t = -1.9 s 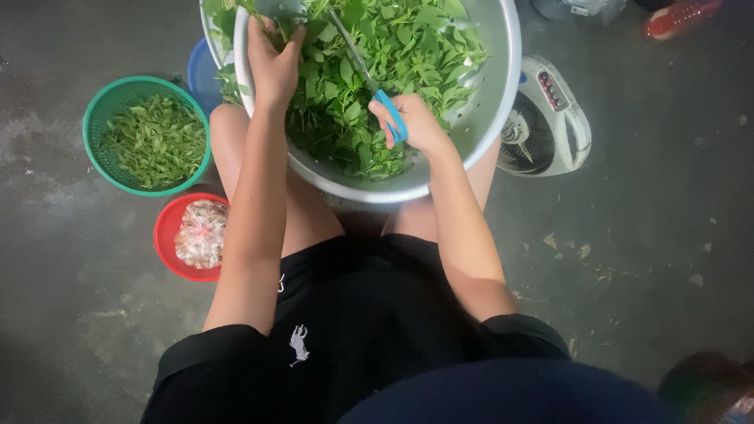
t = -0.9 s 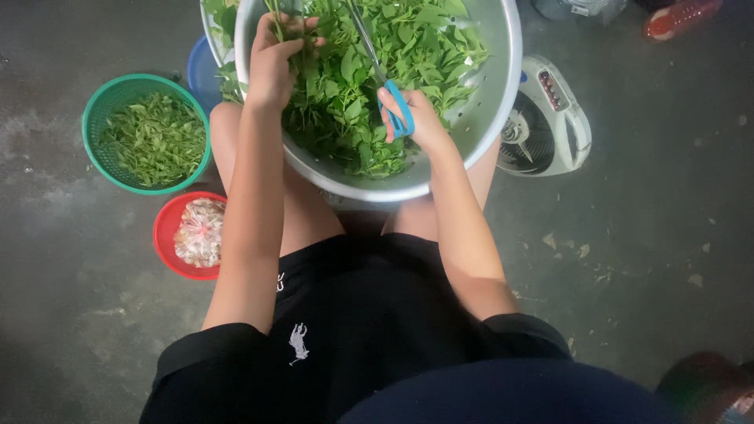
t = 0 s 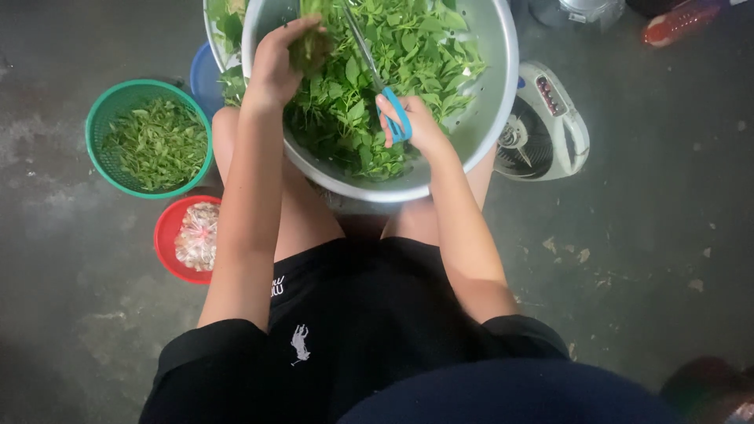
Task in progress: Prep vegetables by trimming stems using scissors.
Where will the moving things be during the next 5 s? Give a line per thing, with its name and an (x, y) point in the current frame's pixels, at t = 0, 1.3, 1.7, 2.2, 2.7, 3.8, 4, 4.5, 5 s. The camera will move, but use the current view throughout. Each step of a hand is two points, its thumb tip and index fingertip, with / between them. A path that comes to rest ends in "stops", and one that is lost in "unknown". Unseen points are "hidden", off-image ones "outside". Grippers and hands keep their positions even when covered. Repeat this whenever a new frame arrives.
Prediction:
blue-handled scissors: (379, 81) (388, 70) (390, 71) (389, 71) (379, 73) (388, 80) (383, 81) (344, 119) (327, 146)
bunch of long leafy stems: (312, 33) (331, 14) (336, 5) (326, 5) (327, 11) (315, 13) (308, 13) (318, 18) (322, 12)
left hand: (301, 22)/(317, 19) (335, 25)/(343, 36) (336, 9)/(351, 8) (321, 4)/outside (320, 3)/outside outside outside/(315, 1) outside/(316, 9) outside/(320, 12)
right hand: (378, 97)/(385, 127) (388, 89)/(387, 115) (389, 87)/(387, 114) (388, 89)/(386, 113) (371, 98)/(396, 107) (375, 92)/(392, 120) (372, 96)/(389, 122) (344, 142)/(360, 158) (324, 161)/(355, 179)

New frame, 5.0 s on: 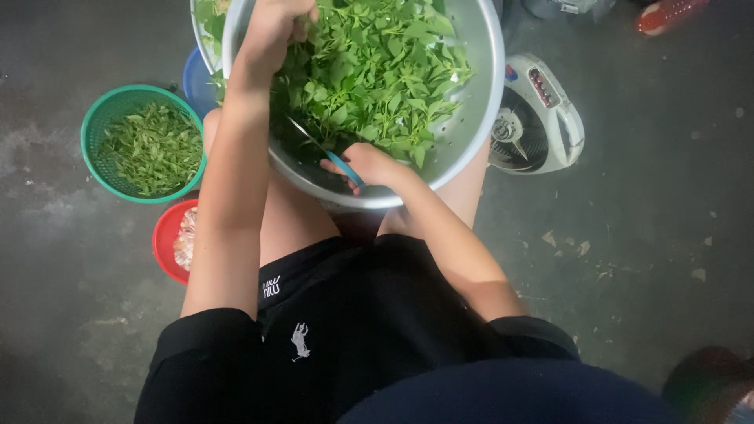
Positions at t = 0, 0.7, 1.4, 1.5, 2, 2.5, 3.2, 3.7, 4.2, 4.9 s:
blue-handled scissors: (323, 150) (329, 123) (335, 126) (335, 128) (352, 91) (355, 86) (360, 84) (369, 83) (377, 84) (360, 94)
pile of trimmed green leaves: (369, 78) (366, 76) (358, 80) (356, 80) (359, 93) stops
bunch of long leafy stems: (313, 19) (303, 14) (298, 12) (297, 10) (292, 6) (305, 13) outside hidden hidden hidden
left hand: (311, 6)/(312, 18) (312, 19)/(317, 5) (308, 13)/(313, 2) (306, 11)/outside (309, 18)/(311, 5) (323, 33)/(327, 21) (311, 9)/(310, 9) outside (292, 38)/(292, 42) (316, 40)/(311, 40)
right hand: (321, 164)/(352, 181) (324, 143)/(346, 164) (329, 141)/(347, 165) (330, 142)/(347, 165) (342, 112)/(367, 138) (344, 108)/(374, 124) (349, 106)/(377, 124) (357, 98)/(378, 130) (366, 99)/(384, 128) (356, 110)/(368, 138)

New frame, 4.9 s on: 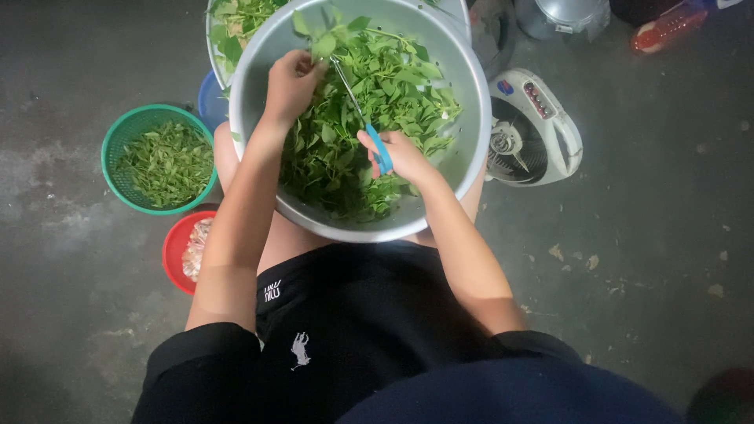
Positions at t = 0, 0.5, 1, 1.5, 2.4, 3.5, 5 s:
blue-handled scissors: (364, 119) (376, 112) (378, 110) (395, 102) (367, 115) (369, 111) (383, 107)
small leafy sprig: (323, 42) (330, 63) hidden hidden hidden hidden hidden
thin leafy stem: hidden hidden (336, 82) (358, 71) (317, 27) (307, 45) hidden
left hand: (323, 68)/(318, 67) (333, 79)/(325, 57) (328, 90)/(330, 78) (362, 85)/(358, 81) (310, 23)/(314, 28) (311, 42)/(305, 40) unknown
right hand: (360, 134)/(372, 160) (368, 125)/(378, 153) (370, 122)/(378, 150) (384, 111)/(386, 142) (360, 130)/(374, 155) (357, 133)/(389, 151) (371, 120)/(389, 151)

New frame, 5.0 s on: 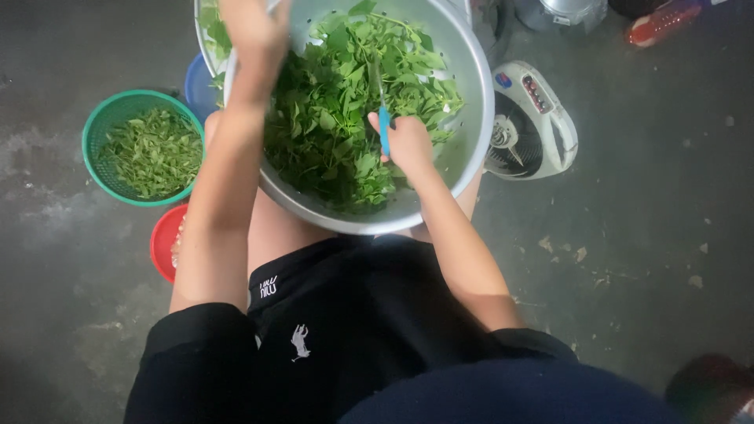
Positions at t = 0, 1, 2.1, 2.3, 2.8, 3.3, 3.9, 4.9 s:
blue-handled scissors: (382, 101) (387, 93) (398, 87) (419, 82) stops
right hand: (370, 114)/(388, 146) (376, 105)/(381, 133) (390, 101)/(385, 127) (412, 88)/(399, 114) (417, 86)/(403, 113) (415, 86)/(404, 112) stops

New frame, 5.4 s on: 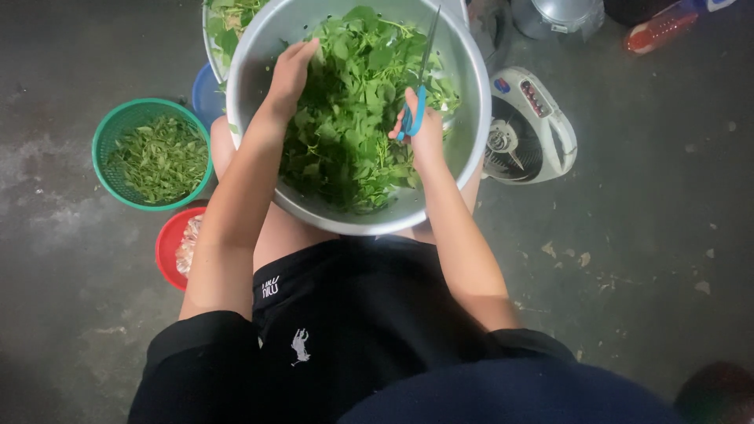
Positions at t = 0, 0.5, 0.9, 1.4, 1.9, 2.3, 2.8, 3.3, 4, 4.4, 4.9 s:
blue-handled scissors: (419, 84) (403, 91) (388, 84) (391, 87) (429, 88) (449, 87) (410, 99) (365, 110) (329, 101) (294, 119) (393, 100)
large metal colander: (358, 106) (358, 106) (358, 106) (358, 106) (372, 125) (403, 107) (403, 112) (413, 106) (404, 90) (363, 92) (344, 100)
pile of trimmed green leaves: (364, 110) (373, 111) (377, 134) (369, 142) (379, 130) (403, 116) (402, 116) (410, 115) (401, 106) (371, 109) (353, 118)
handful of untrimmed leafy greens: hidden hidden hidden (259, 39) (259, 39) (259, 39) (265, 46) (266, 42) (277, 32) (310, 29) (331, 67)
left hand: (316, 44)/(325, 45) (360, 127)/(344, 102) (360, 157)/(350, 139) (350, 100)/(344, 88) (239, 29)/(242, 26) (259, 59)/(250, 59) (275, 74)/(266, 71) (269, 67)/(259, 54) (270, 37)/(257, 23) (294, 36)/(288, 15) (311, 70)/(300, 18)
right hand: (410, 90)/(401, 117) (395, 99)/(392, 127) (382, 95)/(385, 123) (385, 94)/(389, 124) (422, 91)/(424, 121) (442, 86)/(441, 115) (402, 102)/(407, 130) (358, 119)/(373, 145) (319, 103)/(322, 132) (288, 124)/(296, 152) (385, 99)/(375, 127)

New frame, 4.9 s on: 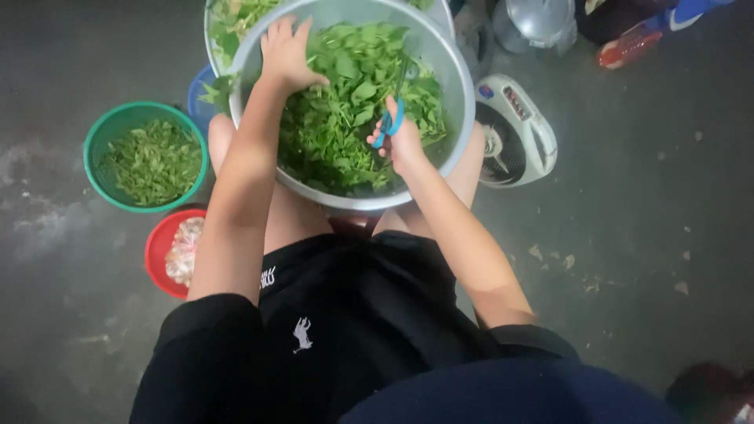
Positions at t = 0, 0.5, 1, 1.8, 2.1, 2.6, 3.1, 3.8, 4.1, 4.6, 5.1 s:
blue-handled scissors: (397, 99) (392, 69) (378, 87) (361, 113) (358, 110) (359, 108) (357, 107) (399, 84) (385, 87) (373, 92) (369, 92)
handful of untrimmed leafy greens: (350, 57) (367, 30) (367, 30) (367, 30) (367, 30) (367, 30) (367, 30) (367, 30) (367, 30) (371, 11) outside
left hand: (319, 73)/(309, 25) (287, 63)/(286, 62) (293, 70)/(296, 69) (311, 60)/(314, 49) (322, 62)/(321, 53) (311, 61)/(302, 49) (325, 74)/(318, 55) (326, 90)/(323, 84) (293, 46)/(286, 43) (308, 47)/(309, 48) (309, 45)/(312, 43)
right hand: (390, 98)/(380, 125) (390, 76)/(384, 105) (376, 93)/(372, 124) (356, 125)/(364, 150) (354, 122)/(363, 148) (357, 119)/(362, 147) (356, 120)/(360, 148) (392, 90)/(382, 117) (378, 94)/(373, 123) (370, 102)/(367, 132) (367, 107)/(367, 132)

